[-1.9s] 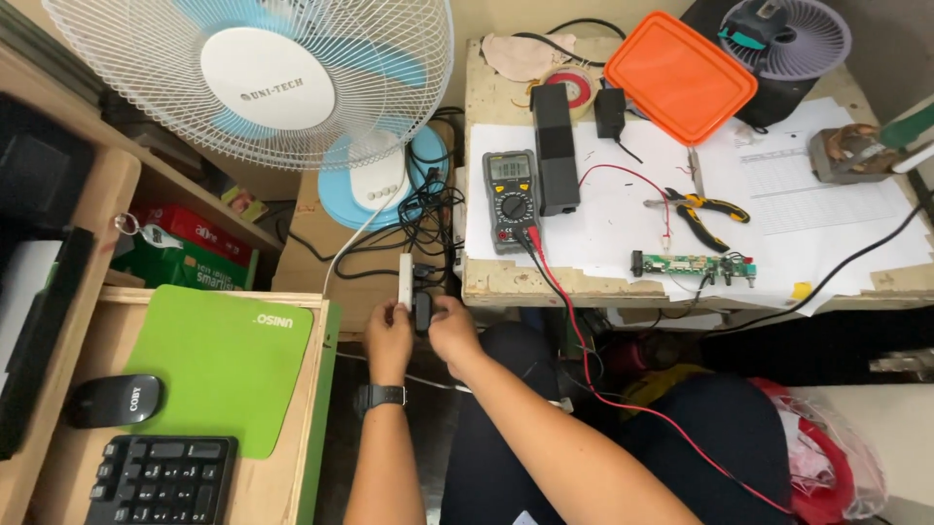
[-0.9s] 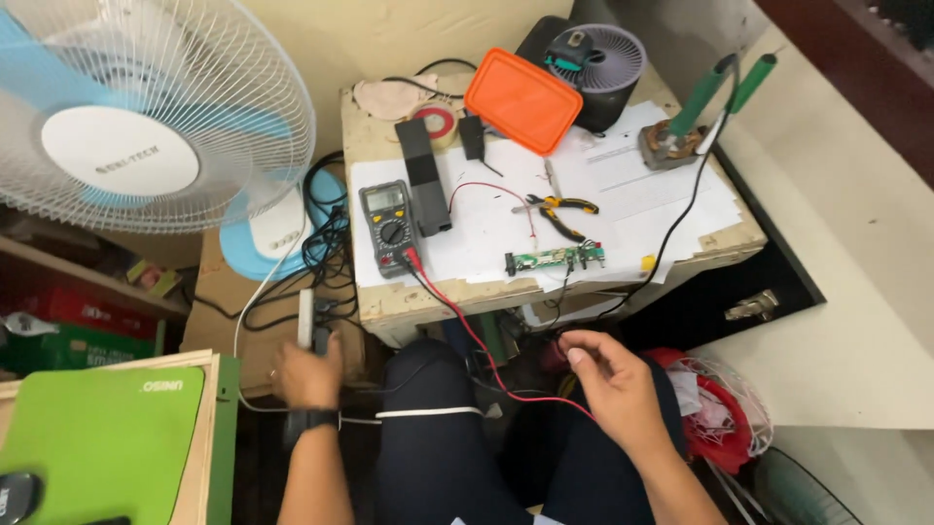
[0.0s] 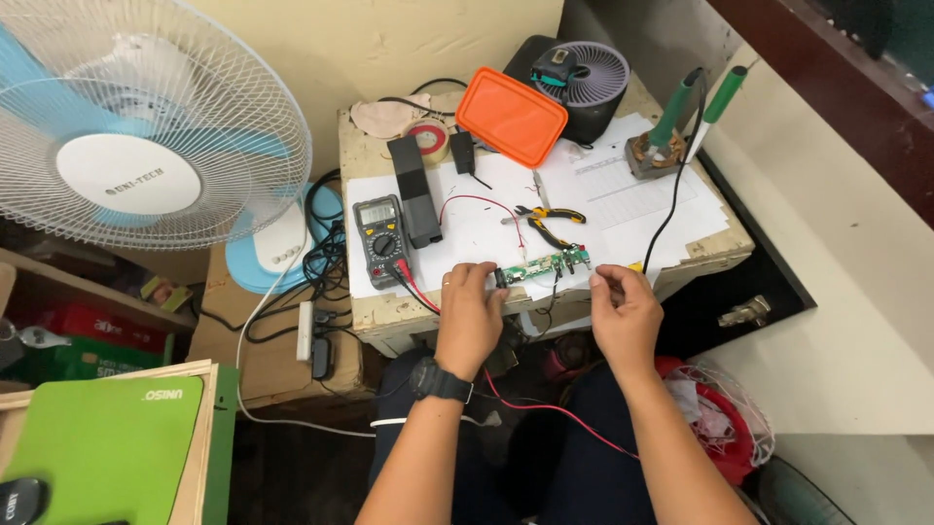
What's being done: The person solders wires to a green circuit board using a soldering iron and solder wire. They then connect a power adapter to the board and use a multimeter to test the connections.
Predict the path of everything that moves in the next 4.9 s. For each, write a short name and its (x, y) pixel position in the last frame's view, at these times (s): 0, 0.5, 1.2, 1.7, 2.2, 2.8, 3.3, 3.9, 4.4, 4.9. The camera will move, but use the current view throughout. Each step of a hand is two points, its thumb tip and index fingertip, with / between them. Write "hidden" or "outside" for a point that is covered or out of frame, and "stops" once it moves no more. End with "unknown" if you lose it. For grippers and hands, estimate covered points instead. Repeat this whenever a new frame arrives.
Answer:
green circuit board: (541, 267) (546, 272) (523, 259) (516, 262) (517, 269) stops
left hand: (503, 295)/(494, 268) (514, 310)/(502, 284) (499, 302)/(479, 282) (495, 306)/(478, 286) (495, 319)/(479, 295) stops
right hand: (599, 278)/(602, 271) (595, 273)/(600, 270) (567, 245)/(569, 245) (559, 244)/(560, 244) (559, 252)/(561, 253) stops

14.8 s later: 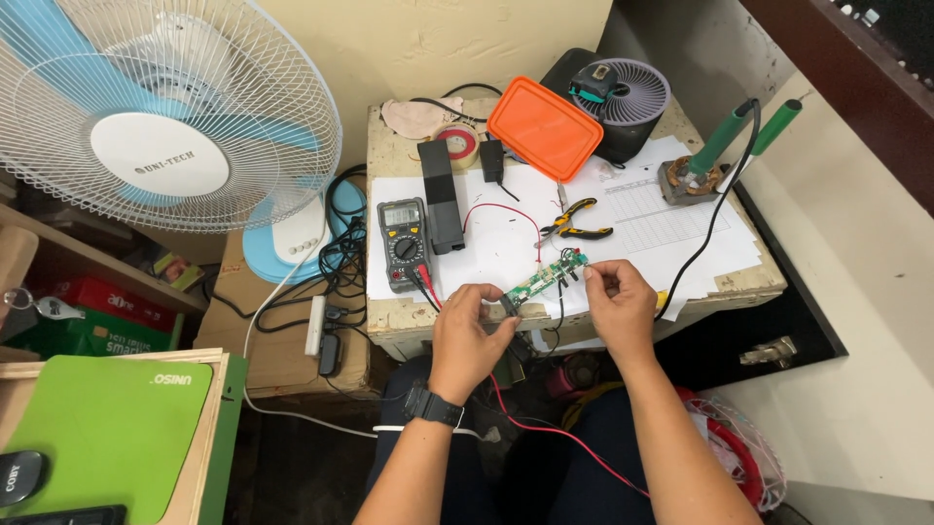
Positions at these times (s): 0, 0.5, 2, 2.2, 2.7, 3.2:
right hand: (591, 271)/(592, 274) (590, 273)/(592, 274) (594, 277)/(597, 276) (592, 277)/(595, 275) (592, 303)/(598, 298) (591, 303)/(597, 297)

